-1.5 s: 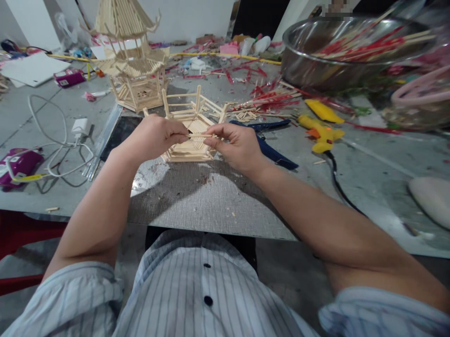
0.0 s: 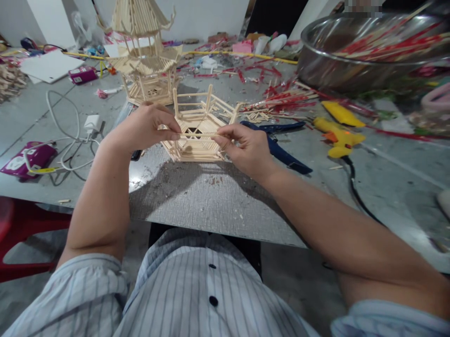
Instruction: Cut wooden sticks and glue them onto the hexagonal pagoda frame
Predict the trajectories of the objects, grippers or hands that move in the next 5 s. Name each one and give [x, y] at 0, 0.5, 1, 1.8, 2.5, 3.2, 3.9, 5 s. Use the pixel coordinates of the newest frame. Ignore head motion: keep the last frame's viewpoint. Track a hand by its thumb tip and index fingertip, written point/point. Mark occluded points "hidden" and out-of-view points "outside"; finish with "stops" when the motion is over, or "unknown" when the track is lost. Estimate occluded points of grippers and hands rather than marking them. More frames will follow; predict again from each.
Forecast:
short wooden stick: [198, 135] [197, 135] [206, 138] [232, 143] [232, 143] [231, 144] [230, 141] [231, 147]
blue cutting pliers: [275, 145] [275, 145] [275, 145] [269, 135] [374, 61] [340, 86] [258, 139] [250, 146]
left hand: [180, 135]/[179, 136] [179, 136]/[179, 136] [203, 142]/[200, 140] [224, 148]/[223, 153] [237, 149]/[231, 148] [238, 147]/[238, 150] [232, 144]/[228, 152] [234, 149]/[233, 153]
right hand: [214, 139]/[214, 142] [211, 138]/[209, 140] [209, 142]/[210, 141] [267, 147]/[274, 143] [318, 101]/[333, 99] [305, 141]/[273, 111] [257, 157]/[253, 129] [252, 160]/[241, 138]

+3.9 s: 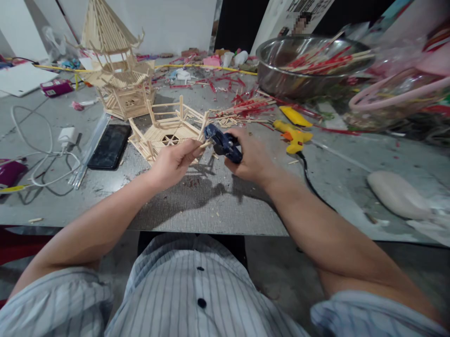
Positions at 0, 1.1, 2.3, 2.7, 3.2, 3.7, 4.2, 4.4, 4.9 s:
blue cutting pliers: [225, 144] [220, 151] stops
left hand: [200, 150]/[199, 157] [201, 155]/[204, 158] [202, 156]/[203, 162] [203, 154]/[200, 163] [202, 155]/[198, 165] [200, 156]/[197, 163] [202, 157]/[193, 168] stops
right hand: [226, 160]/[220, 136] [223, 163]/[212, 144] [223, 164]/[217, 147] [221, 162]/[217, 148] [220, 162]/[216, 143] [218, 163]/[215, 143] [219, 163]/[216, 144] [218, 164]/[214, 147] [218, 163]/[214, 150]

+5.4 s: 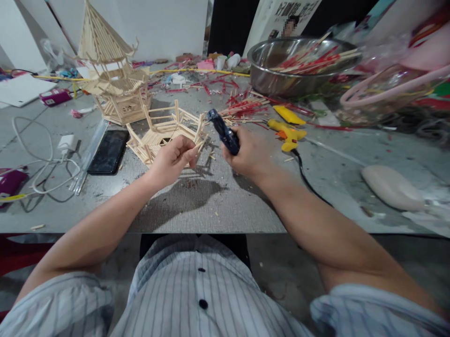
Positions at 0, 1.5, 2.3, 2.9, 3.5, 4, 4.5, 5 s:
short wooden stick: [192, 154] [194, 154] [194, 151] [174, 133] [183, 143] [182, 146] [181, 147] [172, 145]
blue cutting pliers: [225, 133] [214, 151] [219, 138] [230, 141] [223, 152] stops
left hand: [200, 150]/[193, 156] [195, 154]/[188, 165] [194, 152]/[195, 159] [176, 137]/[178, 139] [175, 135]/[172, 140] [178, 146]/[173, 149] [179, 148]/[174, 151] [160, 145]/[159, 147]
right hand: [222, 146]/[224, 135] [215, 162]/[213, 142] [217, 152]/[220, 139] [220, 147]/[240, 137] [191, 146]/[191, 137] [190, 150]/[188, 147] stops

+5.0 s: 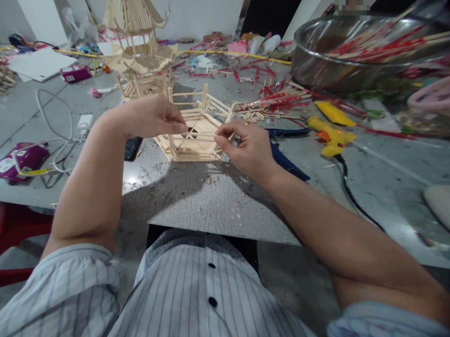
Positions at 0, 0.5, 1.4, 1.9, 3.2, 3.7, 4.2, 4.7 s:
left hand: [185, 132]/[182, 134] [169, 136]/[170, 133] [170, 139]/[171, 136] [168, 139]/[169, 137] [174, 147]/[173, 140] [177, 146]/[173, 141] [175, 146]/[178, 139] [179, 147]/[179, 138]
right hand: [216, 139]/[215, 140] [216, 138]/[217, 142] [191, 136]/[187, 140] [191, 135]/[187, 138] [192, 134]/[191, 134] [193, 134]/[192, 134] [194, 135]/[191, 137] [194, 136]/[191, 139]

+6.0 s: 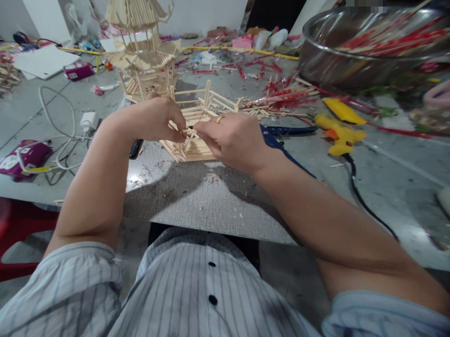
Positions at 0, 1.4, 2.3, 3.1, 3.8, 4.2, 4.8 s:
short wooden stick: [195, 132] [195, 133] [231, 122] [230, 149] [226, 143] [228, 145] [230, 145]
blue cutting pliers: [272, 140] [272, 140] [286, 130] [318, 97] [314, 106] [320, 106] [252, 143]
left hand: [188, 141]/[186, 141] [186, 142]/[182, 136] [252, 102]/[239, 122] [231, 151]/[227, 158] [234, 143]/[227, 154] [236, 145]/[230, 154] [235, 145]/[220, 158]
right hand: [202, 134]/[197, 134] [195, 133]/[196, 136] [254, 128]/[255, 129] [288, 121]/[305, 114] [292, 141]/[271, 128] [276, 143]/[271, 127] [254, 158]/[248, 135]

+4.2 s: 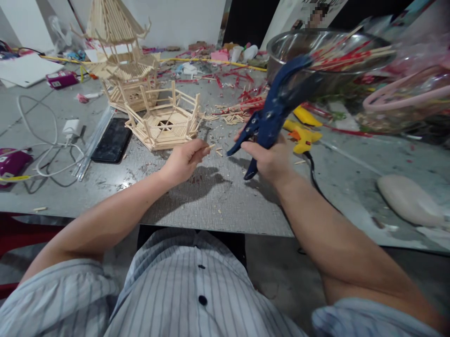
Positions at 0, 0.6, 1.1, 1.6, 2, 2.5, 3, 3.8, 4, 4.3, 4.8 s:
blue cutting pliers: [273, 114] [227, 147] [223, 150] stops
left hand: [210, 149]/[206, 157] [207, 148]/[197, 161] [205, 150]/[201, 159] [205, 151]/[201, 159] [206, 152]/[203, 159] [207, 151]/[200, 161] [210, 148]/[203, 159] [205, 150]/[200, 155] stops
right hand: [243, 146]/[239, 132] [230, 159]/[223, 140] [229, 162]/[222, 143] [229, 162]/[221, 145] [229, 162]/[221, 144] [229, 162]/[223, 145] [228, 158]/[224, 145] [229, 160]/[223, 141] [229, 160]/[223, 141] [229, 160]/[223, 143] [230, 160]/[225, 140]

